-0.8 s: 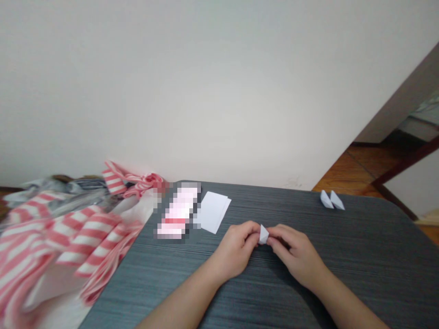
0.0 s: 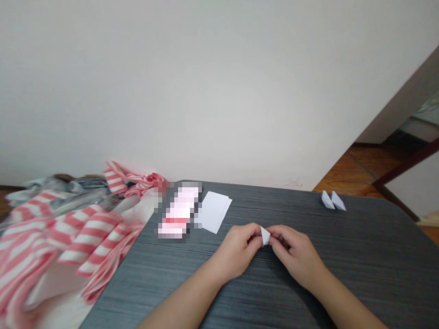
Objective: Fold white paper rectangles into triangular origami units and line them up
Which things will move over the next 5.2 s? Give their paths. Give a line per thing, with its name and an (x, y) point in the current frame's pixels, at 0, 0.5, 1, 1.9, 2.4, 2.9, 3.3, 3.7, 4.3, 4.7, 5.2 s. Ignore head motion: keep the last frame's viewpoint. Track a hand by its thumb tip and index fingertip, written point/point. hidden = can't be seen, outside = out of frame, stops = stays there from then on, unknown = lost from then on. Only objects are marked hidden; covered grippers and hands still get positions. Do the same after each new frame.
left hand: (262, 237)/(265, 247) (260, 235)/(263, 246) (260, 235)/(264, 243) (261, 236)/(264, 244) (261, 235)/(265, 243) (262, 239)/(266, 244) (261, 237)/(265, 244) (262, 237)/(267, 242) (265, 236)/(267, 231) (259, 226)/(261, 224) (257, 224)/(261, 228)
right hand: (273, 240)/(265, 240) (272, 237)/(270, 243) (271, 236)/(267, 241) (270, 236)/(267, 241) (271, 236)/(267, 241) (272, 236)/(268, 240) (271, 237)/(269, 240) (281, 230)/(274, 227) (279, 233)/(273, 233) (279, 229)/(274, 231) (277, 236)/(274, 241)

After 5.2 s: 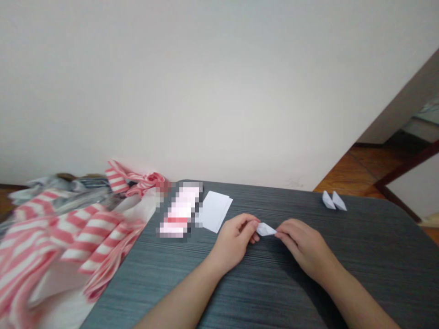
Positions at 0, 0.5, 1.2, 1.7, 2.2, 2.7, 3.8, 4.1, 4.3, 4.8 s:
white folded paper triangle: (265, 229) (302, 197) (324, 196) (322, 196) stops
white paper rectangle: (215, 211) (215, 211) (215, 211) (215, 211) (215, 211) (216, 203) (226, 197) (253, 217) (260, 222) (268, 229)
left hand: (258, 222)/(262, 226) (264, 218)/(266, 217) (267, 225)/(270, 226) (267, 225)/(269, 226) (265, 227)/(268, 225) (228, 212)/(229, 206) (219, 204)/(221, 208) (239, 209)/(242, 213) (249, 214)/(250, 218) (259, 222)/(260, 221)
right hand: (278, 235)/(276, 239) (313, 207)/(312, 213) (331, 203)/(331, 210) (327, 203)/(329, 210) (294, 218)/(298, 227) (290, 222)/(295, 231) (291, 222)/(296, 230) (292, 222)/(296, 230) (293, 219)/(291, 226) (283, 226)/(283, 236)

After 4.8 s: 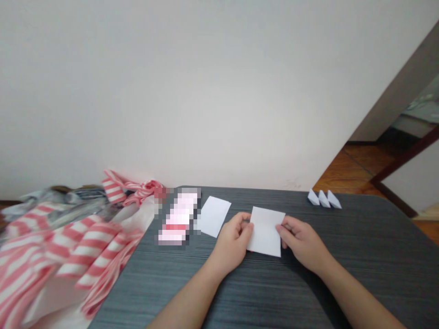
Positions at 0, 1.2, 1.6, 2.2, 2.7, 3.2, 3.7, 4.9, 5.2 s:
white paper rectangle: (265, 231) (264, 237) (269, 229) (269, 230) (270, 236) (270, 246) (273, 246) (273, 245) (273, 243)
left hand: (254, 225)/(256, 224) (257, 226)/(257, 221) (258, 227)/(259, 238) (259, 229)/(258, 235) (260, 232)/(259, 242) (261, 239)/(261, 252) (262, 240)/(262, 252) (262, 242)/(261, 249) (262, 240)/(262, 248)
right hand: (277, 227)/(277, 237) (272, 233)/(264, 229) (278, 226)/(271, 220) (278, 227)/(271, 220) (274, 230)/(268, 222) (264, 235)/(263, 242) (267, 233)/(265, 241) (269, 229)/(269, 240) (270, 230)/(269, 238)

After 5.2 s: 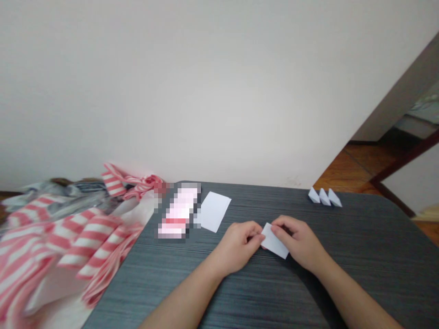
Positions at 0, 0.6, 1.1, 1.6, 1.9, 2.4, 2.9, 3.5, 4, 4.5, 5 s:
white paper rectangle: (275, 240) (274, 238) (273, 237) (272, 235) (271, 232) (270, 229) (264, 244) (264, 247) (265, 239) (271, 250) (266, 231)
left hand: (264, 237)/(264, 245) (263, 234)/(264, 243) (262, 233)/(262, 241) (260, 231)/(260, 238) (260, 230)/(259, 236) (259, 227)/(258, 233) (258, 223)/(263, 229) (262, 233)/(264, 242) (258, 226)/(257, 236) (263, 238)/(264, 248) (259, 226)/(258, 225)
right hand: (272, 228)/(271, 235) (275, 226)/(277, 236) (276, 225)/(278, 236) (278, 224)/(280, 235) (281, 223)/(281, 233) (282, 221)/(283, 233) (276, 231)/(282, 245) (271, 235)/(273, 245) (276, 228)/(279, 238) (272, 230)/(272, 236) (273, 229)/(266, 222)

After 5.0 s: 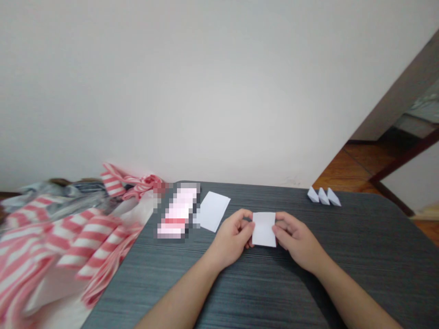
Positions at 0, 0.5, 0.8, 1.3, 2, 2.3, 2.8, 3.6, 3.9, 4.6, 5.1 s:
white paper rectangle: (264, 229) (265, 232) (265, 232) (265, 232) (265, 226) (265, 227) (265, 227) (268, 240) stops
left hand: (257, 224)/(256, 223) (259, 224)/(258, 225) (257, 227)/(256, 226) (258, 228)/(259, 223) (259, 227)/(258, 236) (259, 227)/(258, 236) (260, 228)/(258, 235) (264, 237)/(264, 250) (264, 238)/(264, 251) (264, 239)/(261, 249) (262, 238)/(259, 247)
right hand: (271, 228)/(264, 220) (276, 229)/(264, 232) (273, 227)/(264, 221) (269, 231)/(262, 227) (271, 228)/(266, 222) (271, 229)/(266, 223) (270, 230)/(266, 221) (265, 231)/(265, 239) stops

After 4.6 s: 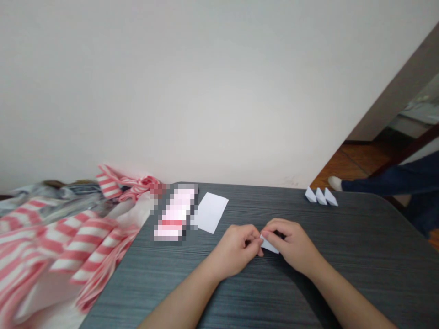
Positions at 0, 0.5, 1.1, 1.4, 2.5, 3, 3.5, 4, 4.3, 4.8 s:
white paper rectangle: (269, 244) (269, 243) (269, 240) (269, 240) (268, 235) (264, 245) (263, 248) (263, 244) (263, 243) (268, 244)
left hand: (264, 241)/(262, 252) (262, 240)/(259, 250) (263, 240)/(259, 248) (262, 239)/(259, 247) (262, 234)/(258, 241) (264, 236)/(264, 244) (262, 237)/(262, 250) (259, 233)/(258, 247) (259, 232)/(258, 247) (263, 238)/(265, 251)
right hand: (264, 232)/(263, 243) (265, 233)/(265, 243) (270, 232)/(271, 243) (271, 232)/(272, 243) (276, 229)/(280, 241) (271, 236)/(276, 249) (267, 237)/(270, 248) (270, 234)/(274, 245) (273, 231)/(278, 243) (274, 230)/(278, 241)

